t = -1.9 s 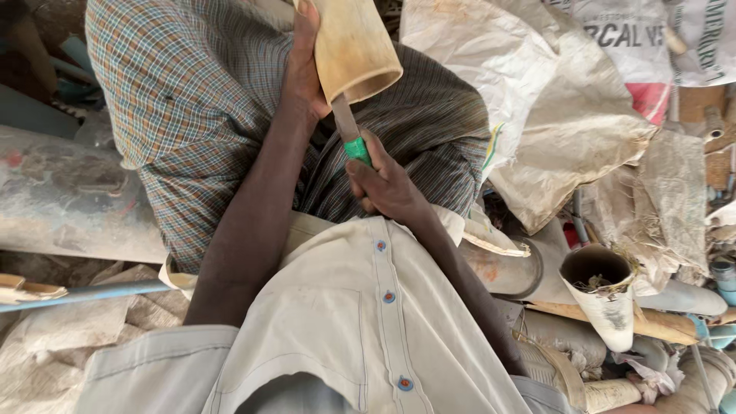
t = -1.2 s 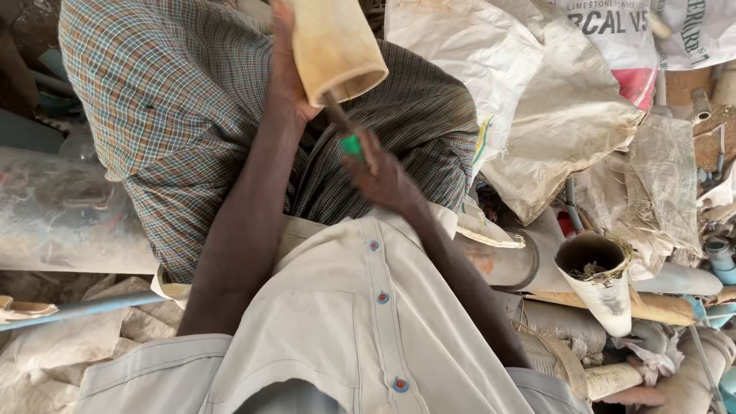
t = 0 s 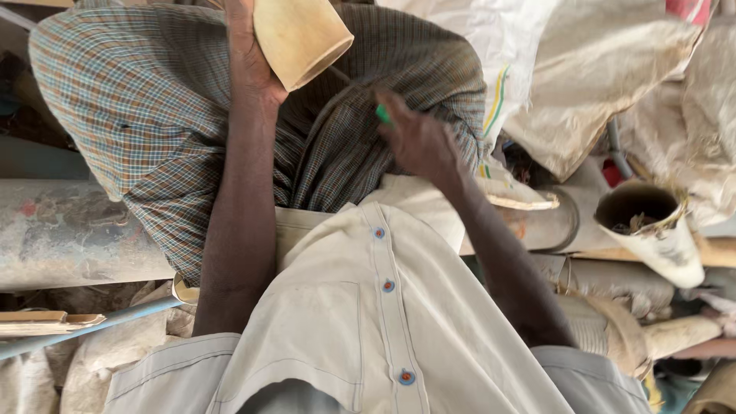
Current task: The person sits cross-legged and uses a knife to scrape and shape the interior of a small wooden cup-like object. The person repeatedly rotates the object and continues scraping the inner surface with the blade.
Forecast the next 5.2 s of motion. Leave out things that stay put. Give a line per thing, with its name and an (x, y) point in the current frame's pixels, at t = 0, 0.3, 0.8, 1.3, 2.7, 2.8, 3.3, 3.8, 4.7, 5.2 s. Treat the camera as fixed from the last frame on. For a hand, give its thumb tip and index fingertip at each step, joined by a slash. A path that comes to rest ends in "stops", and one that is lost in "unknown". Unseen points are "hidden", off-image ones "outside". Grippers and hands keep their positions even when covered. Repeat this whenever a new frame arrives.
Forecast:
cream hollow cylinder: (297, 34) (294, 29) (288, 30) (297, 34) (284, 32) (285, 34) (277, 39) (281, 34) (302, 26) (280, 27)
green-handled knife: (377, 109) (351, 147) (367, 137) (373, 104) (342, 150) (356, 146) (356, 149) (360, 144) (370, 127) (410, 66)
left hand: (230, 8)/outside outside outside (248, 3)/outside (216, 4)/outside (211, 7)/outside (196, 1)/outside (208, 8)/outside (234, 7)/outside (217, 6)/outside
right hand: (377, 135)/(380, 101) (360, 157)/(358, 120) (371, 152)/(370, 109) (371, 126)/(371, 89) (352, 166)/(352, 123) (360, 164)/(360, 124) (364, 165)/(363, 120) (366, 161)/(360, 120) (367, 138)/(352, 91) (423, 86)/(406, 48)

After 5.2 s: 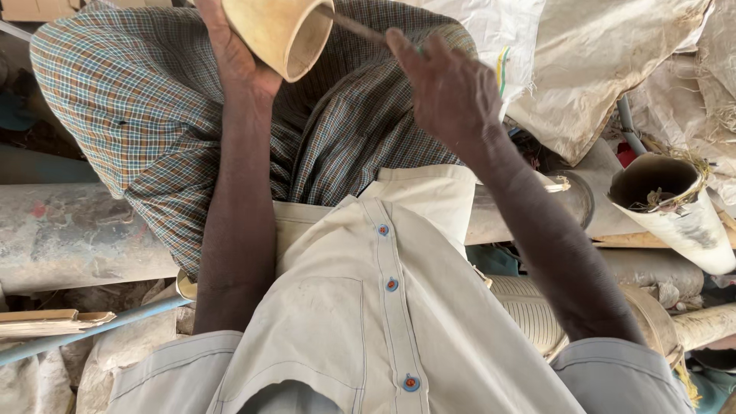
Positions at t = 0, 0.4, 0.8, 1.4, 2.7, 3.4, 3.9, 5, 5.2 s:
cream hollow cylinder: (273, 26) (271, 25) (272, 26) (251, 8) (257, 5) (267, 20) (256, 7) (299, 20) (301, 25)
green-handled knife: (403, 49) (365, 92) (365, 100) (399, 53) (399, 59) (367, 106) (378, 96) (386, 117) (385, 134)
left hand: (208, 10)/outside (209, 3)/outside (206, 3)/outside outside outside outside outside outside outside
right hand: (417, 69)/(397, 31) (390, 100)/(367, 73) (395, 103)/(368, 74) (411, 70)/(387, 37) (401, 87)/(380, 49) (383, 118)/(360, 76) (391, 122)/(374, 87) (393, 128)/(381, 94) (388, 137)/(376, 102)

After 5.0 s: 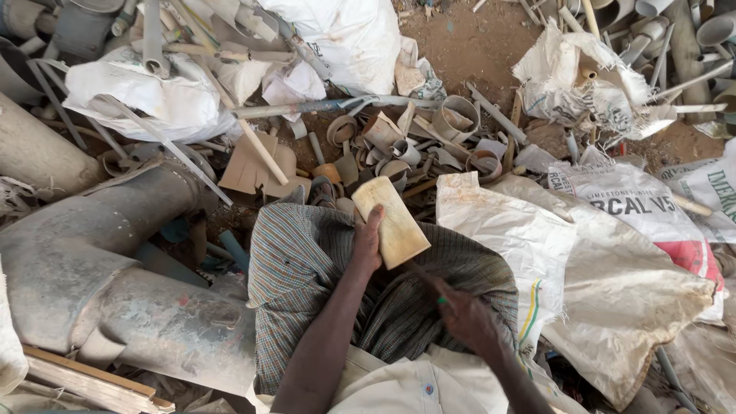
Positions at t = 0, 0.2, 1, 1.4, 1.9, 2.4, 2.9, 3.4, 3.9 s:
cream hollow cylinder: (392, 222) (393, 225) (392, 219) (392, 230) (389, 235) (388, 230) (381, 227) stops
green-handled knife: (440, 297) (438, 309) (433, 284) (436, 283) (432, 294) (433, 295) (431, 283) (437, 279) (441, 272)
left hand: (380, 208)/(368, 201) (376, 209)/(369, 202) (367, 199)/(378, 197) (360, 208)/(374, 203) (360, 209)/(372, 205) (352, 204)/(371, 204) (351, 204)/(357, 202) (355, 203)/(353, 202) (339, 204)/(358, 199)
right hand: (445, 307)/(439, 279) (440, 313)/(435, 284) (441, 299)/(436, 270) (443, 294)/(437, 270) (440, 302)/(435, 277) (439, 300)/(436, 277) (437, 289)/(436, 265) (438, 286)/(434, 264) (436, 279)/(435, 257)

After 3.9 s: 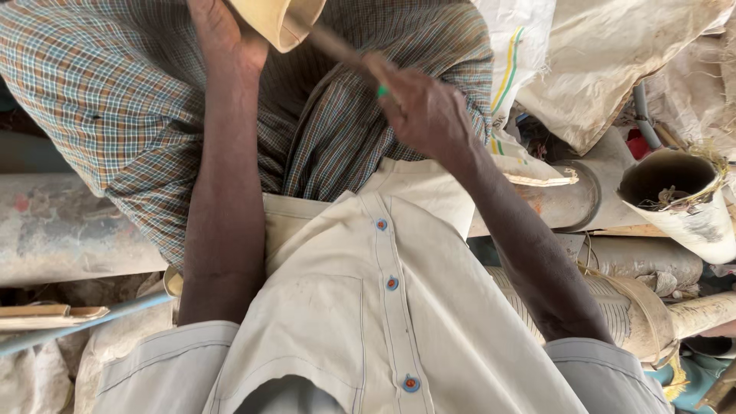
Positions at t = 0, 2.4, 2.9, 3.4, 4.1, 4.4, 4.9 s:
cream hollow cylinder: (276, 16) hidden hidden (327, 41) (325, 20) (307, 7) outside
green-handled knife: (377, 82) (389, 118) (395, 111) (392, 106) (381, 112) (400, 99) (423, 45)
right hand: (375, 90)/(368, 53) (340, 295)/(304, 229) (412, 139)/(404, 115) (387, 118)/(396, 84) (370, 115)/(377, 88) (396, 110)/(400, 79) (421, 40)/(421, 23)

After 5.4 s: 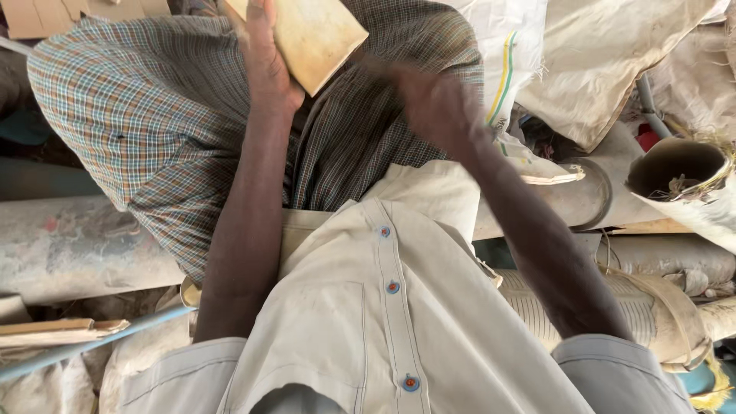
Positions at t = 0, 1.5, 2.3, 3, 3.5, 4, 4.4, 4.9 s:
cream hollow cylinder: (311, 34) (299, 39) (294, 42) (302, 42) (300, 42) (294, 41) (282, 35) (294, 31)
green-handled knife: (403, 78) (391, 82) (390, 105) (384, 104) (377, 111) (369, 112) (343, 100) (354, 105)
left hand: (257, 2)/outside outside/(221, 1) (235, 10)/outside (232, 16)/outside (228, 11)/(267, 2) (224, 11)/outside (204, 17)/outside (216, 5)/outside
right hand: (411, 74)/(398, 57) (392, 86)/(392, 80) (394, 109)/(392, 96) (380, 105)/(375, 93) (381, 109)/(377, 98) (371, 112)/(368, 97) (338, 98)/(337, 70) (344, 101)/(343, 79)

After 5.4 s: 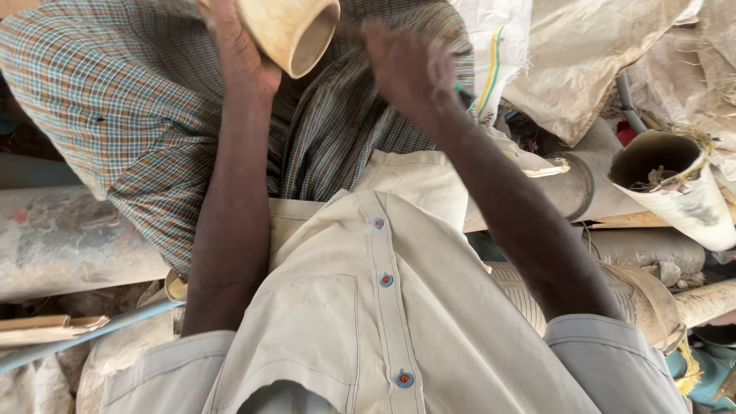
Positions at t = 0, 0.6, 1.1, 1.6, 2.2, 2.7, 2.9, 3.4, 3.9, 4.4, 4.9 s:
cream hollow cylinder: (282, 25) (283, 26) (278, 23) (282, 26) (269, 17) (269, 21) (261, 18) (258, 22) (272, 21) (262, 14) (262, 23)
green-handled knife: (391, 51) (383, 62) (369, 78) (367, 78) (379, 48) (359, 83) (376, 39) (383, 48) (382, 62) (381, 46) (369, 64)
left hand: outside (211, 6)/outside outside outside outside outside outside outside outside outside outside
right hand: (364, 40)/(380, 46) (375, 69)/(353, 50) (372, 67)/(362, 58) (373, 64)/(362, 53) (374, 46)/(375, 47) (361, 67)/(359, 63) (365, 42)/(377, 58) (369, 49)/(376, 48) (368, 57)/(377, 60) (368, 41)/(372, 37) (366, 50)/(356, 33)

